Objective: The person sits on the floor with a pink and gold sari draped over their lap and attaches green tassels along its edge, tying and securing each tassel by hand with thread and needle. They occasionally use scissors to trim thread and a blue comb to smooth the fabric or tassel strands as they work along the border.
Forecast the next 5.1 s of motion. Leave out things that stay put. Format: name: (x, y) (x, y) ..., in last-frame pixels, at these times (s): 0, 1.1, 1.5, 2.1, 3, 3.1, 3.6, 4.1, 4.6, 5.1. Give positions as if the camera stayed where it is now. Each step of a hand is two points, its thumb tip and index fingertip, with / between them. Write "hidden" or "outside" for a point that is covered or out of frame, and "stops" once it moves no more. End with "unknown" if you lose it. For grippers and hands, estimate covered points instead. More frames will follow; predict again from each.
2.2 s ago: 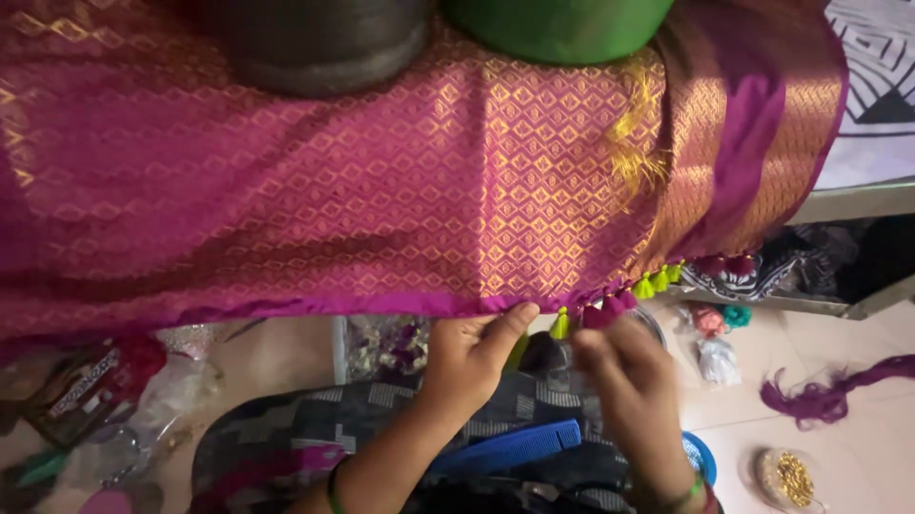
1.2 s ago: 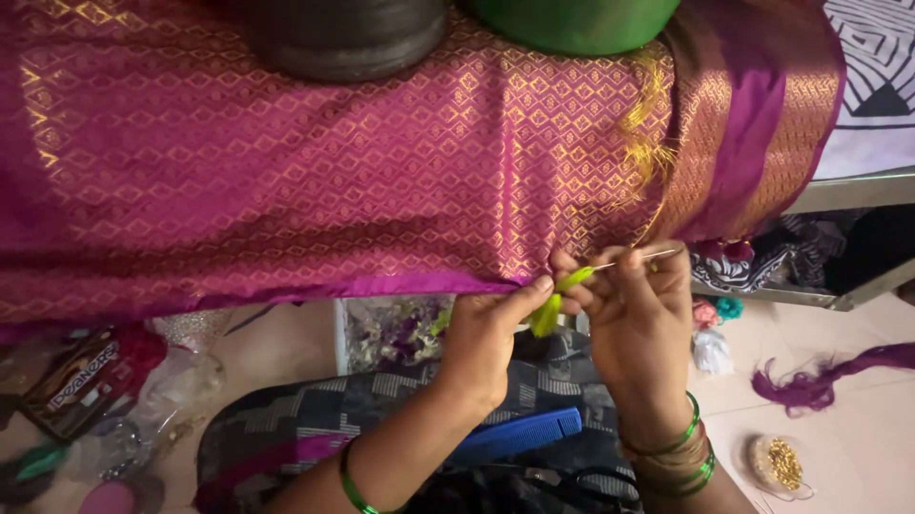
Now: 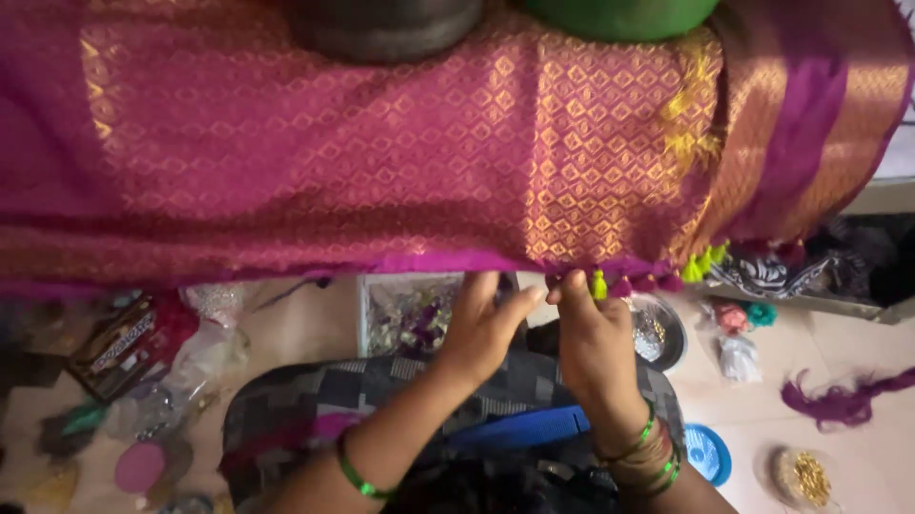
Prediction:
blue comb: (526, 428) (675, 302) (649, 322) (652, 315) (508, 425) stops
green tassel: hidden hidden (536, 298) (537, 294) (538, 274) (534, 274) (542, 281) (551, 289) (559, 297) (564, 306)
left hand: (532, 274)/(519, 246) (561, 273)/(560, 288) (556, 276)/(555, 289) (547, 276)/(538, 293) (534, 285)/(547, 285) (528, 287)/(543, 283) (547, 276)/(549, 272) (543, 288)/(529, 269) (553, 285)/(564, 287) (571, 287)/(578, 289)
right hand: (576, 287)/(562, 289) (649, 335)/(624, 310) (645, 333)/(621, 301) (643, 328)/(618, 298) (568, 329)/(571, 295) (581, 269)/(542, 271) (541, 294)/(538, 286) (571, 275)/(551, 278) (584, 309)/(593, 308) (667, 198)/(652, 192)

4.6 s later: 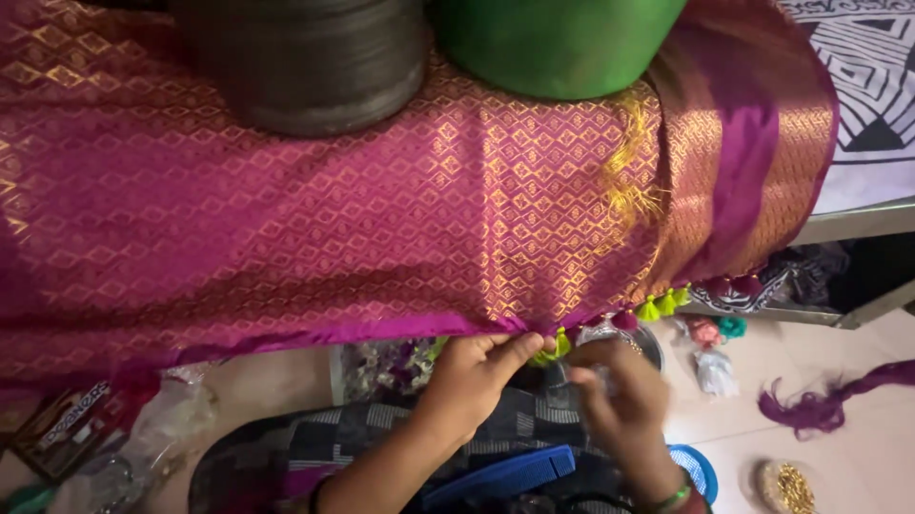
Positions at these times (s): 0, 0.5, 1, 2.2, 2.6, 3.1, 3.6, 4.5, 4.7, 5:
green tassel: (545, 353) (550, 362) (555, 371) (548, 353) (549, 356) hidden hidden hidden (505, 315) (497, 323)
left hand: (537, 341)/(549, 341) (555, 342)/(563, 342) (549, 354)/(561, 357) (540, 337)/(554, 344) (540, 337)/(555, 341) (537, 331)/(538, 339) (522, 341)/(519, 336) (501, 317)/(509, 310) (491, 320)/(497, 311) (497, 325)/(489, 318)
right hand: (570, 365)/(579, 362) (646, 265)/(630, 263) (544, 431)/(540, 430) (543, 402)/(570, 367) (558, 406)/(569, 373) (558, 406)/(547, 391) (511, 331)/(486, 317) (510, 333)/(503, 307) (545, 339)/(523, 326) (493, 311)/(460, 298)

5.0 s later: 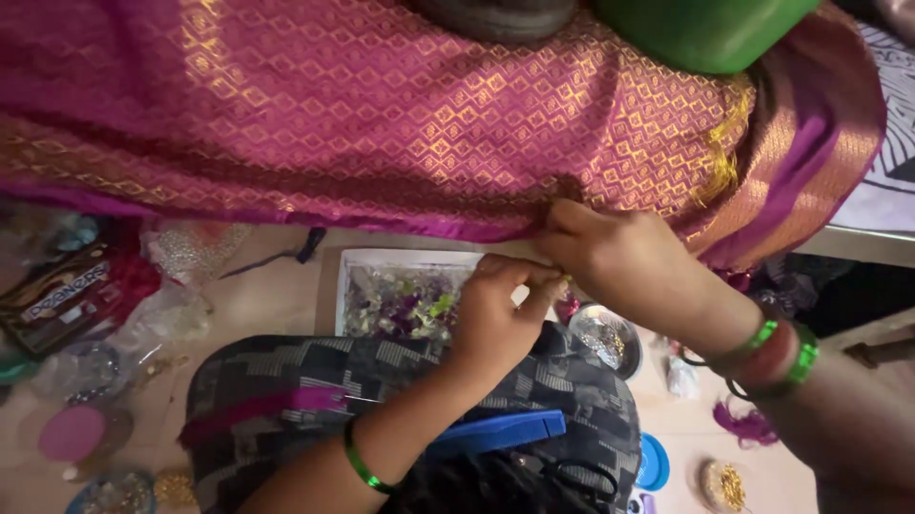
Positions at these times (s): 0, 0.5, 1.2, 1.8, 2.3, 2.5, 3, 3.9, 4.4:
left hand: (559, 283)/(551, 276) (554, 283)/(558, 283) (580, 300)/(588, 283) (576, 301)/(560, 300) (556, 257)/(551, 275) (567, 295)/(559, 286) (572, 294)/(561, 277) (553, 284)/(561, 260) (567, 295)/(563, 290)
right hand: (566, 267)/(537, 249) (589, 287)/(583, 272) (588, 274)/(571, 260) (585, 282)/(577, 284) (584, 283)/(578, 284) (583, 284)/(577, 286) (583, 281)/(575, 282) (574, 282)/(572, 281) (573, 283)/(572, 279)

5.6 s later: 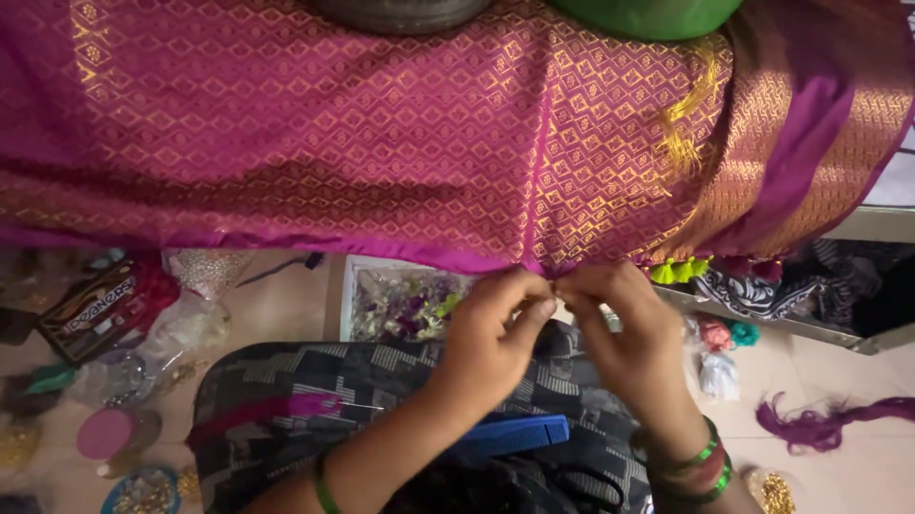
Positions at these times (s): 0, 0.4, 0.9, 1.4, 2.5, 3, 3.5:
green tassel: hidden (560, 295) (553, 286) (554, 295) (560, 311) (564, 310) (574, 316)
left hand: (545, 301)/(539, 290) (550, 322)/(546, 317) (553, 309)/(584, 280) (537, 294)/(537, 293) (557, 297)/(551, 296) (558, 310)/(551, 303) (543, 295)/(543, 290)
right hand: (577, 297)/(569, 282) (583, 273)/(585, 269) (574, 310)/(574, 297) (587, 302)/(573, 283) (577, 304)/(605, 256) (591, 304)/(590, 288) (616, 311)/(625, 304)

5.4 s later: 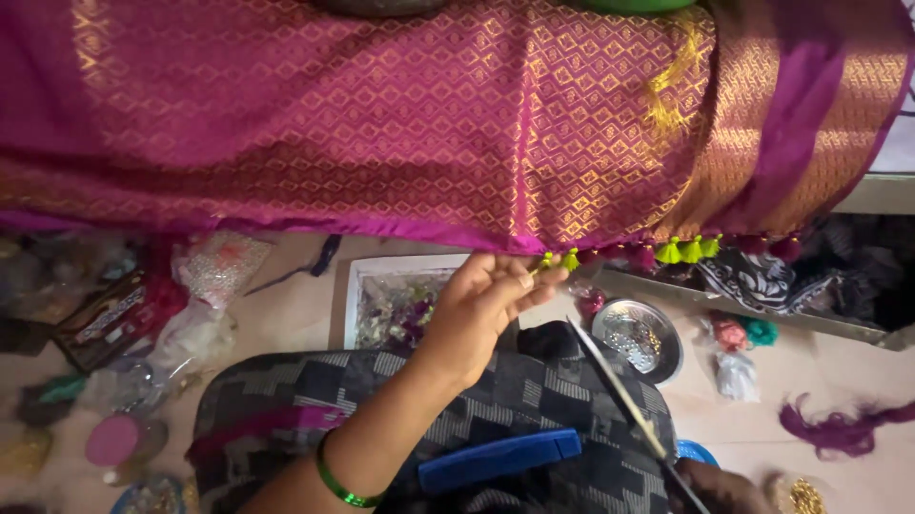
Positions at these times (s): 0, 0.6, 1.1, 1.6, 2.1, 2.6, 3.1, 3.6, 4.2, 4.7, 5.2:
black-handled scissors: (643, 425) (644, 392) (694, 377) (696, 340) (685, 332) (649, 379) (567, 432) (572, 436) (614, 407) (587, 381) (565, 414)
green tassel: (545, 264) (543, 268) (528, 254) stops
sewing needle: hidden hidden (533, 295) (530, 295) (536, 314) (520, 308) (505, 302) (514, 340) (506, 296) (504, 322) hidden
left hand: (521, 273)/(522, 276) (515, 287)/(514, 288) (524, 315)/(532, 306) (523, 313)/(525, 312) (528, 326)/(531, 318) (496, 324)/(494, 319) (498, 327)/(502, 302) (509, 298)/(516, 295) (504, 289)/(496, 276) (504, 296)/(499, 286) (514, 332)/(509, 328)
right hand: outside (663, 471)/(685, 466) (725, 436)/(767, 400) (786, 426)/(759, 405) (781, 409)/(779, 349) (727, 439)/(723, 401) (616, 463)/(603, 435) (619, 500)/(618, 465) (613, 487)/(630, 441) (585, 451)/(596, 427) (623, 487)/(603, 443)

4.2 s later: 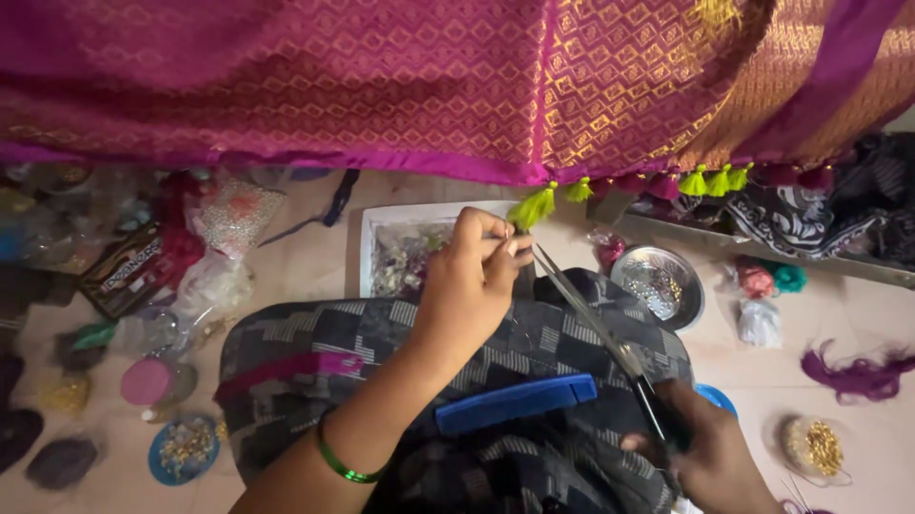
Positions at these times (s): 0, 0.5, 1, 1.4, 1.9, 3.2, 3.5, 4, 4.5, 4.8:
black-handled scissors: (629, 366) (601, 339) (577, 373) (574, 374) (574, 374) (624, 421) (712, 417) (717, 293) (681, 246) (676, 253)
green tassel: (533, 207) (533, 207) (533, 207) (533, 207) (533, 207) (557, 209) (563, 222) (561, 207) (557, 206) (552, 198)
sewing needle: (512, 250) (512, 277) hidden hidden hidden hidden hidden hidden hidden hidden
left hand: (512, 243)/(503, 230) (511, 251)/(506, 241) (523, 289)/(518, 285) (562, 338)/(561, 334) (446, 261)/(454, 275) (560, 228)/(563, 242) (567, 228)/(549, 190) (553, 224)/(568, 226) (551, 227)/(564, 226) (548, 231)/(560, 235)
right hand: (626, 445)/(644, 400) (598, 410)/(610, 385) (636, 445)/(616, 401) (580, 391)/(577, 383) (723, 424)/(725, 421) (675, 478)/(665, 449) (722, 468)/(732, 442) (746, 383)/(777, 326) (719, 348)/(747, 292) (715, 343)/(733, 299)

